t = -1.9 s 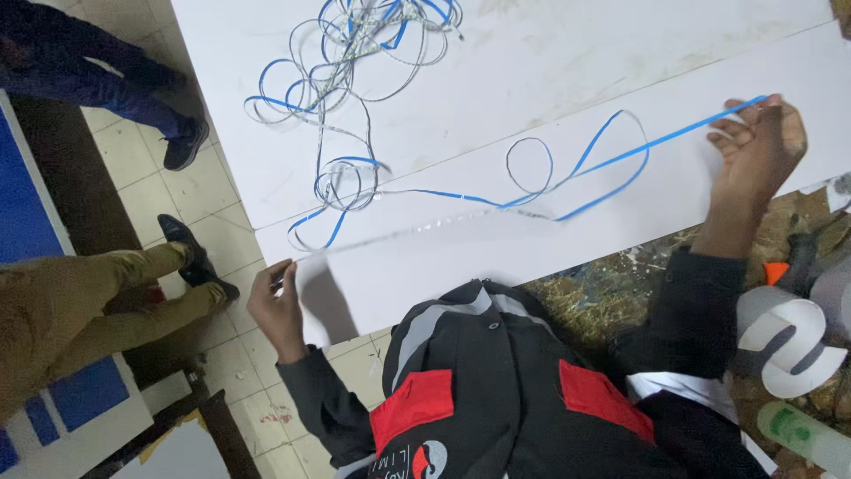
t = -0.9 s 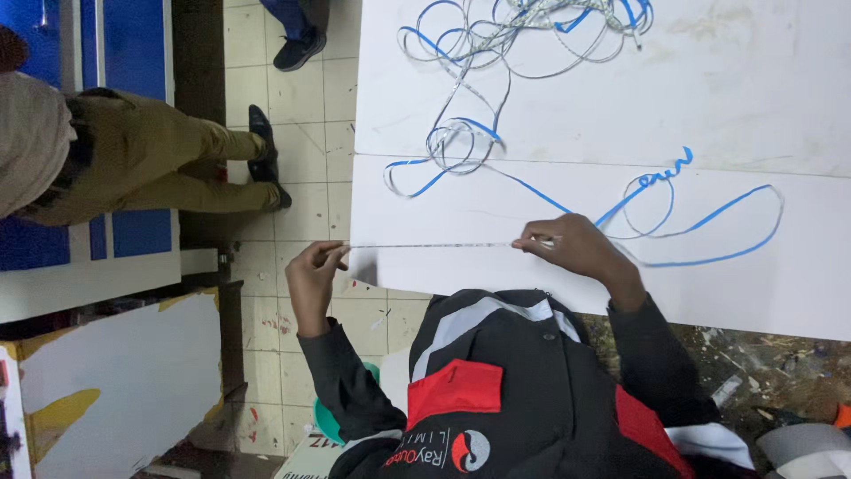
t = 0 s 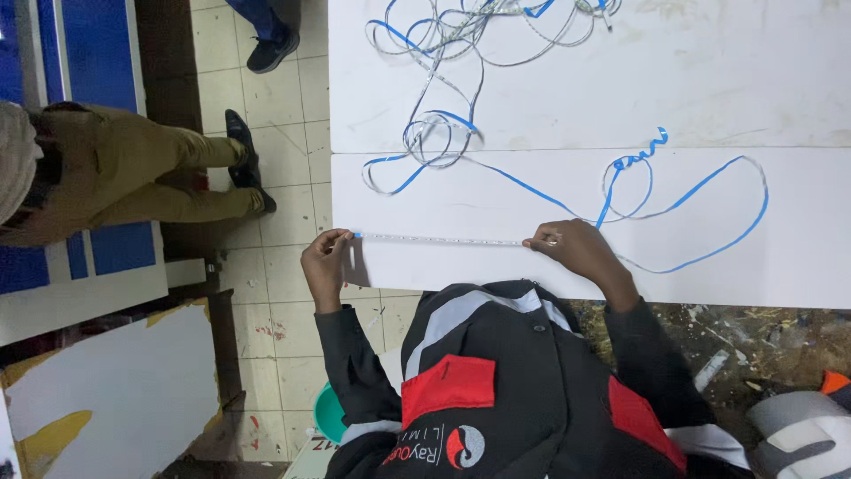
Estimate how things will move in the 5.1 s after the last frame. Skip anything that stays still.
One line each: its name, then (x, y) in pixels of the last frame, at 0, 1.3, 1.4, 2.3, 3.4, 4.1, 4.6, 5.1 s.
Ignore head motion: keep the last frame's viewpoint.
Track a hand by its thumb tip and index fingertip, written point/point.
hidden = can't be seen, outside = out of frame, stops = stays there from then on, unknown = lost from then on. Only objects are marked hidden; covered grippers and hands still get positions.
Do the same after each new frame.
left hand: (350, 239)/(349, 236) (351, 254)/(352, 256) (352, 253)/(353, 258) (349, 255)/(349, 255) stops
right hand: (529, 249)/(536, 258) (528, 265)/(541, 277) (527, 265)/(540, 277) (523, 265)/(536, 279) stops

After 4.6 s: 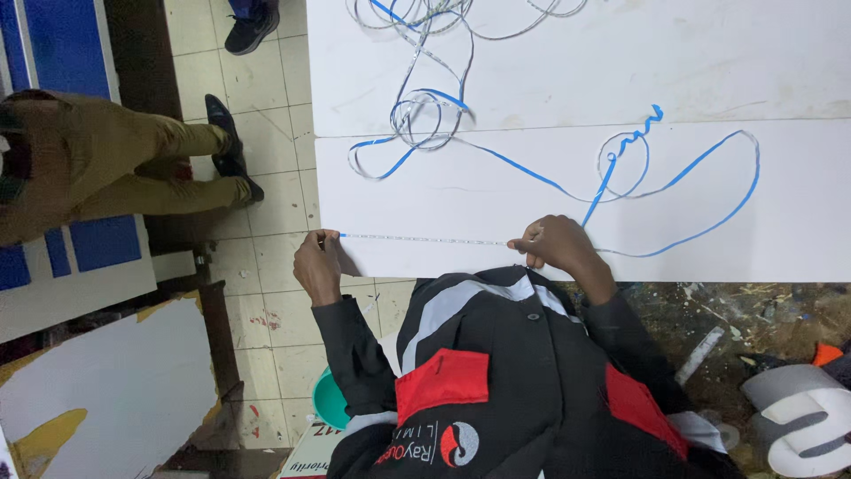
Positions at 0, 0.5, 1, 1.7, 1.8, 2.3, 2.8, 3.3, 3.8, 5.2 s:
long tangled LED strip with blue backing: (425, 120) (426, 120) (426, 118) (426, 120) (429, 120) (431, 121) (432, 118) (427, 123) (432, 123) (445, 107)
left hand: (334, 241)/(334, 243) (335, 239)/(334, 242) (337, 240)/(333, 242) (336, 239)/(331, 244) (336, 240)/(332, 243) (338, 240)/(333, 243) (339, 239)/(338, 243) (367, 186)/(345, 175) (338, 168)/(338, 180) (594, 227)/(601, 222)
right hand: (514, 253)/(523, 264) (513, 251)/(523, 263) (514, 252)/(523, 264) (553, 247)/(549, 248) (571, 247)/(565, 247) (720, 231)/(709, 236) outside outside outside (771, 230)/(763, 235)

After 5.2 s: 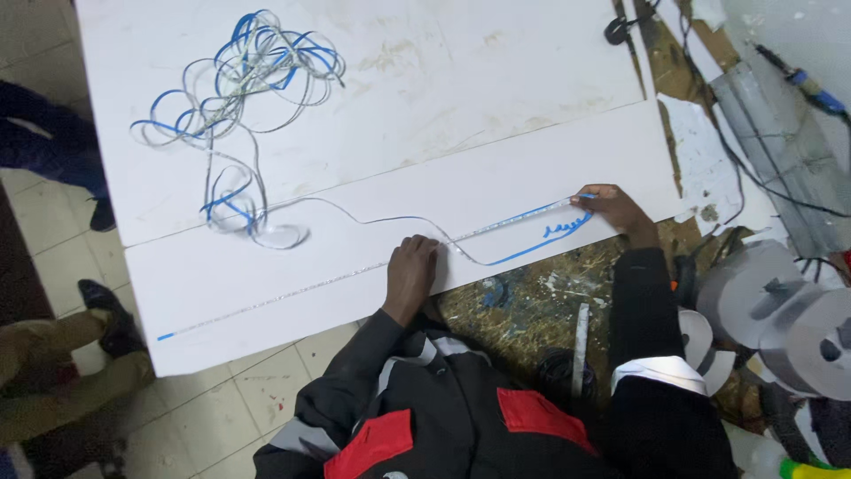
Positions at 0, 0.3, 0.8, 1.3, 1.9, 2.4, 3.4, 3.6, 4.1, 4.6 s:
left hand: (436, 257)/(440, 251) (452, 228)/(445, 218) (454, 207)/(442, 188) (241, 298)/(230, 306) (204, 321)/(201, 319) (158, 340)/(159, 323) (154, 343)/(154, 349) (156, 351)/(158, 355) (168, 351)/(167, 356) (173, 351)/(167, 353)
right hand: (562, 201)/(563, 208) (568, 200)/(568, 207) (580, 191)/(573, 198) (509, 209)/(519, 189) (439, 252)/(435, 248) (422, 281)/(418, 279) (423, 279)/(417, 280) (430, 277)/(427, 275) (436, 282)/(438, 277) (438, 283)/(441, 282)

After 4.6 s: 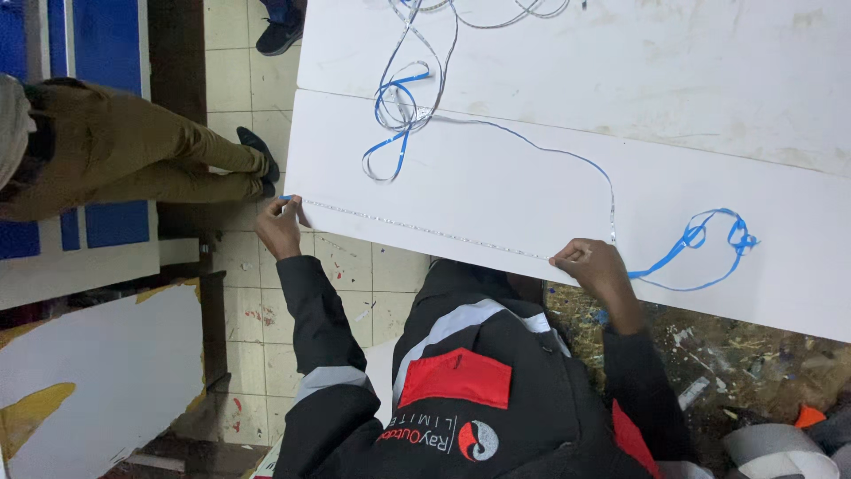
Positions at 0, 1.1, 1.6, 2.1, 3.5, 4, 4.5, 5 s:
curly blue backing tape: (737, 234) (737, 234) (737, 234) (737, 234) (737, 234) (737, 234) (737, 234) (758, 250)
left hand: (298, 199)/(293, 198) (298, 194)/(293, 197) (295, 194)/(292, 198) (298, 186)/(275, 186) (398, 223)/(363, 196) (501, 284)/(476, 222) (534, 305)/(554, 250) (529, 300)/(553, 248)
right hand: (556, 266)/(558, 266) (559, 263)/(559, 262) (558, 263)/(557, 263) (558, 261)/(557, 262) (552, 261)/(554, 260) (551, 256)/(552, 256) (541, 250)/(551, 251) (657, 260)/(659, 288)

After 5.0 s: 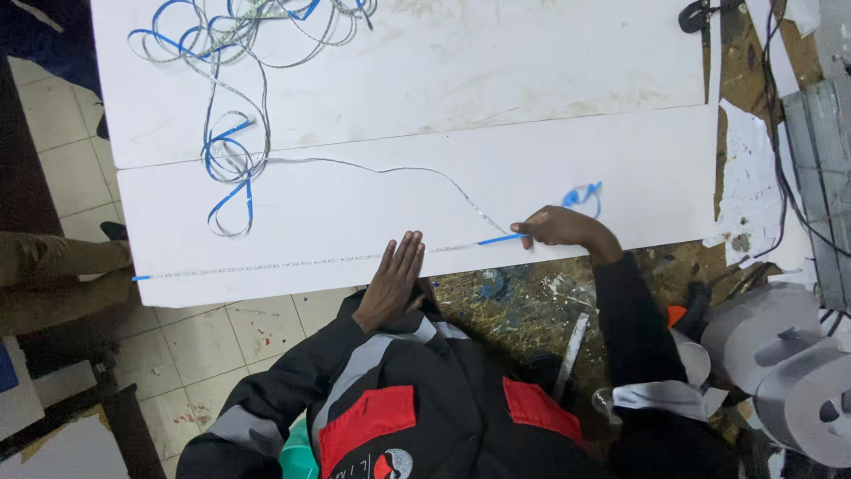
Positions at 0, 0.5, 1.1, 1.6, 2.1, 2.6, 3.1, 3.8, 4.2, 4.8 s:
long tangled LED strip with blue backing: (233, 157) (237, 151) (273, 144) (293, 127) (285, 137) (289, 133) (283, 142) (291, 145) (301, 142) (318, 147)
curly blue backing tape: (581, 197) (586, 245) (571, 177) (563, 136) (661, 98) (722, 155) stops
left hand: (427, 304)/(427, 249) (452, 274)/(450, 238) (619, 10)/(616, 19) (489, 118)/(484, 98) (501, 237)/(498, 232) (506, 235)/(505, 233) (440, 218)/(443, 206) (420, 287)/(422, 253) (429, 295)/(437, 260) (458, 298)/(470, 253)
right hand: (512, 231)/(526, 254) (559, 229)/(556, 234) (570, 207)/(574, 217) (560, 182)/(551, 179) (764, 36)/(769, 43) (516, 227)/(519, 229) (580, 221)/(588, 230) (669, 222)/(672, 232) (684, 219)/(683, 222) (697, 212)/(698, 215)

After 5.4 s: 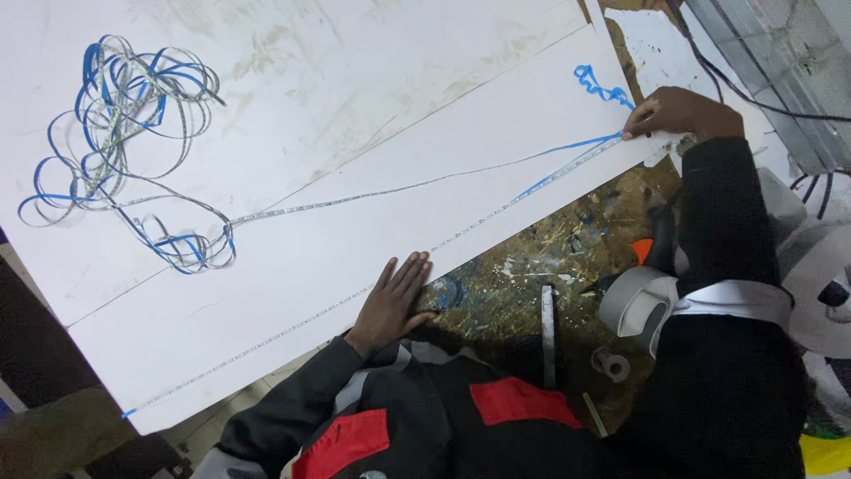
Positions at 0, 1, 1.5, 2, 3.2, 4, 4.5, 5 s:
left hand: (438, 321)/(432, 269) (414, 332)/(420, 300) (382, 341)/(381, 304) (353, 345)/(369, 316) (416, 329)/(410, 280) (505, 287)/(508, 228) (533, 267)/(535, 209) (534, 265)/(535, 208)
right hand: (610, 147)/(618, 147) (662, 137)/(650, 141) (638, 141)/(645, 146) (621, 135)/(632, 121) (611, 137)/(623, 126) (608, 134)/(620, 132) (623, 140)/(627, 140) (619, 138)/(626, 140)

